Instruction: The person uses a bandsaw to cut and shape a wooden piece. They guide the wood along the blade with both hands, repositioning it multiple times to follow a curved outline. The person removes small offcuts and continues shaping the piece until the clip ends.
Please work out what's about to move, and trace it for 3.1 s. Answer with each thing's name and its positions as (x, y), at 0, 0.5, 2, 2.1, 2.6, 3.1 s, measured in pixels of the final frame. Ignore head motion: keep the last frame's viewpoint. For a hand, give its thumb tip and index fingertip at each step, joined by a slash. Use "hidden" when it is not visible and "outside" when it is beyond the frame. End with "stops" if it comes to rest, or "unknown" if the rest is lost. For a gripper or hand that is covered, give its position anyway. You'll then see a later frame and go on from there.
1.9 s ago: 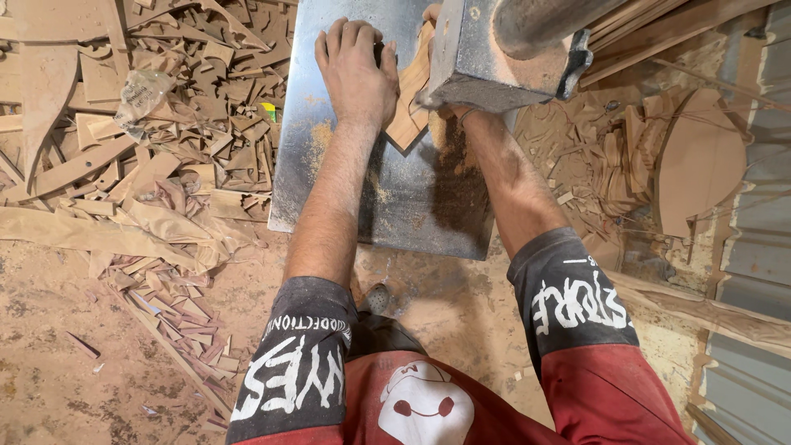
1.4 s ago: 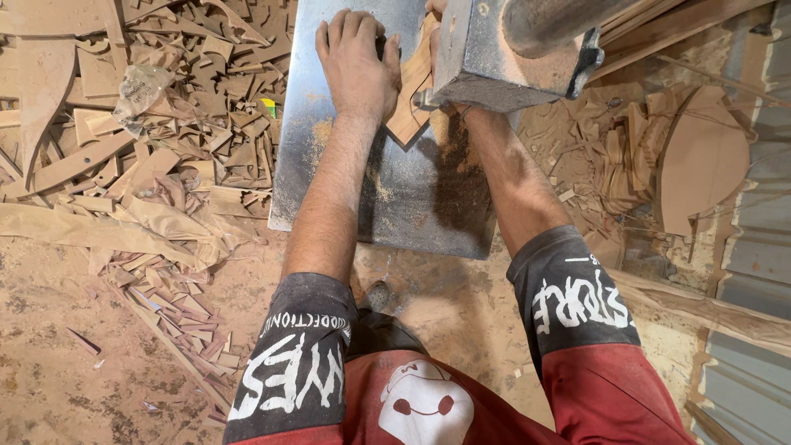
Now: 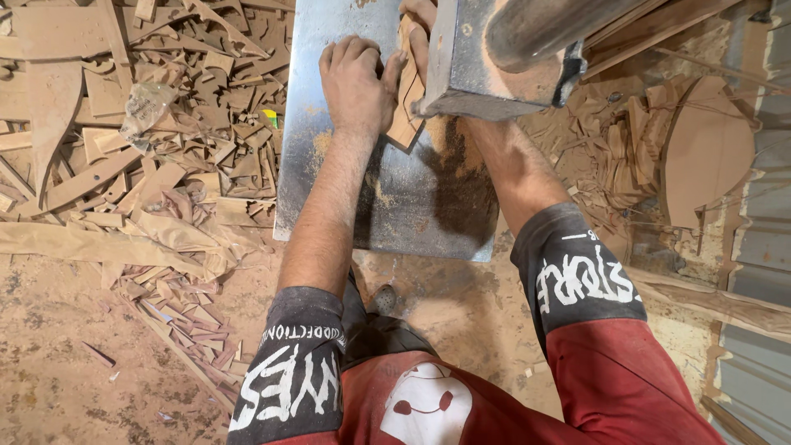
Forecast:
long curvy wooden board: (407, 91) (407, 90) (399, 81) (398, 81) (397, 76) (394, 74)
left hand: (401, 54)/(379, 66) (399, 58)/(373, 62) (388, 50)/(365, 60) (387, 49)/(364, 60) (378, 47)/(359, 60) (371, 49)/(356, 63)
right hand: (413, 34)/(413, 17) (403, 19)/(394, 8) (386, 11)/outside (388, 12)/outside (379, 7)/outside (379, 6)/outside

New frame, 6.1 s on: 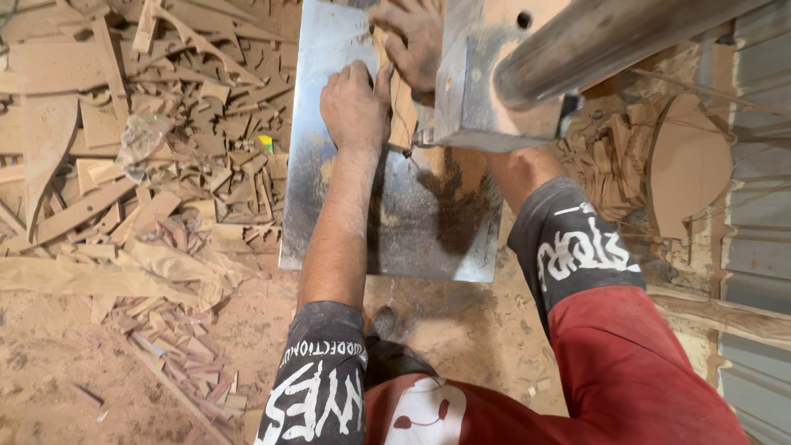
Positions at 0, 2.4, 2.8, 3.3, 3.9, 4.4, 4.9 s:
long curvy wooden board: (400, 96) (338, 93) (340, 135) (270, 163) (266, 241) (379, 253) (443, 281)
left hand: (388, 68)/(367, 84) (349, 191)/(306, 172) (362, 245)/(326, 217) (247, 290)/(220, 267) (129, 327)/(125, 289) (234, 253)/(245, 218) (354, 219)/(373, 191)

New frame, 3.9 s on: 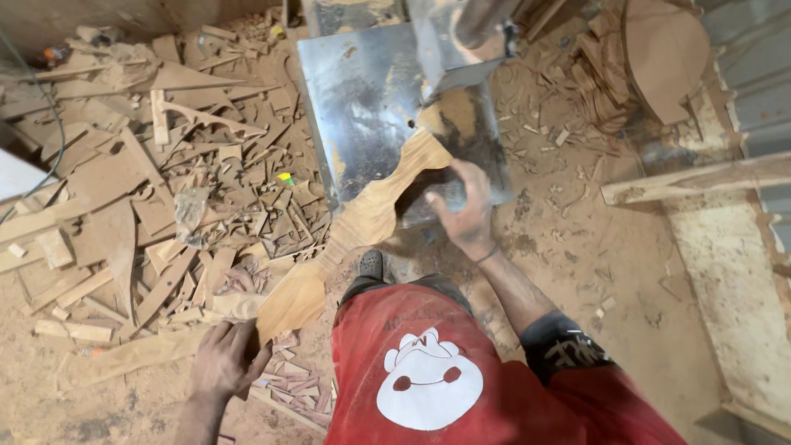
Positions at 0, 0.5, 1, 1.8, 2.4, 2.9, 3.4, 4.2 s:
long curvy wooden board: (342, 245) (428, 225) (486, 228) (503, 233) (506, 231) (507, 227) (494, 231) (495, 228)
left hand: (264, 348)/(252, 320) (322, 262)/(321, 233) (399, 206)/(406, 179) (393, 129)/(381, 139) (393, 104)/(385, 123) (392, 99)/(383, 114) (394, 96)/(368, 84) (392, 89)/(365, 71)
right hand: (430, 197)/(452, 165) (534, 209)/(539, 191) (526, 263)/(558, 224) (516, 280)/(543, 230) (512, 276)/(541, 230) (511, 269)/(541, 224) (499, 279)/(528, 231) (518, 242)/(518, 236)

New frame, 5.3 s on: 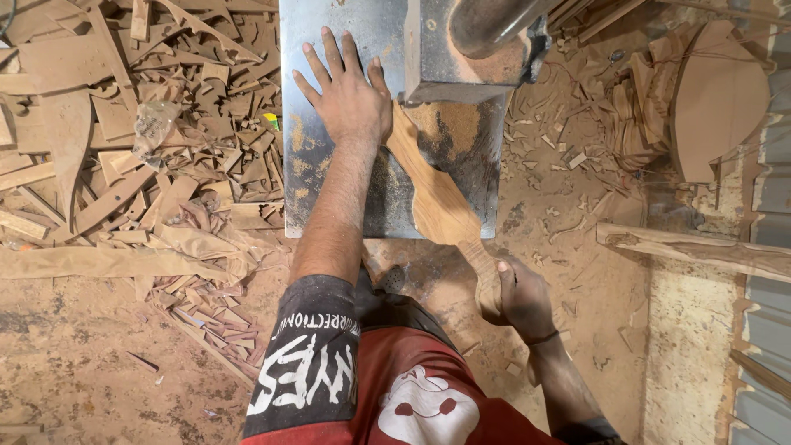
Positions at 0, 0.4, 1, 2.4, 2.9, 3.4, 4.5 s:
long curvy wooden board: (473, 252) (475, 248) (485, 231) (513, 185) (511, 186) (512, 189) (495, 206)
left hand: (369, 64)/(341, 35) (366, 61)/(337, 33) (363, 59)/(333, 32) (345, 66)/(313, 50) (342, 64)/(310, 48) (339, 60)/(305, 44) (345, 47)/(309, 31)
right hand: (502, 265)/(498, 260) (504, 258)/(501, 256) (519, 241)/(516, 240) (546, 181)/(559, 192) (545, 181)/(559, 193) (542, 183)/(555, 194) (530, 209)/(537, 218)

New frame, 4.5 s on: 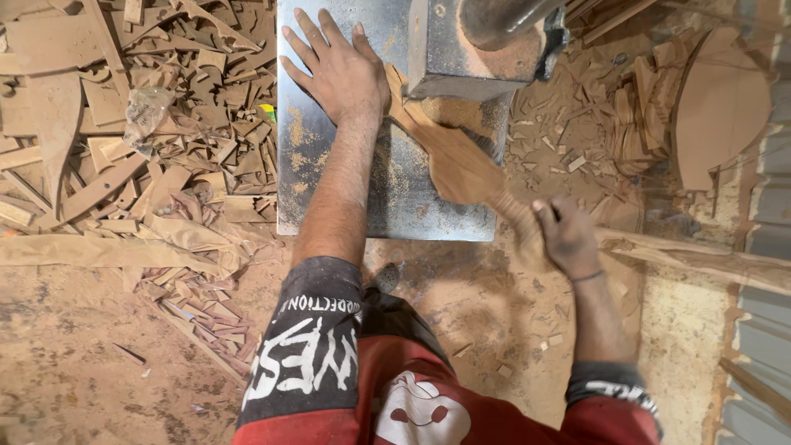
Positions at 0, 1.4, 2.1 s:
long curvy wooden board: (501, 200) (445, 243) (431, 245)
left hand: (354, 32)/(317, 13) (383, 17)/(362, 5) (390, 16)/outside
right hand: (536, 205)/(542, 215) (471, 266)/(479, 265) (453, 271)/(461, 267)

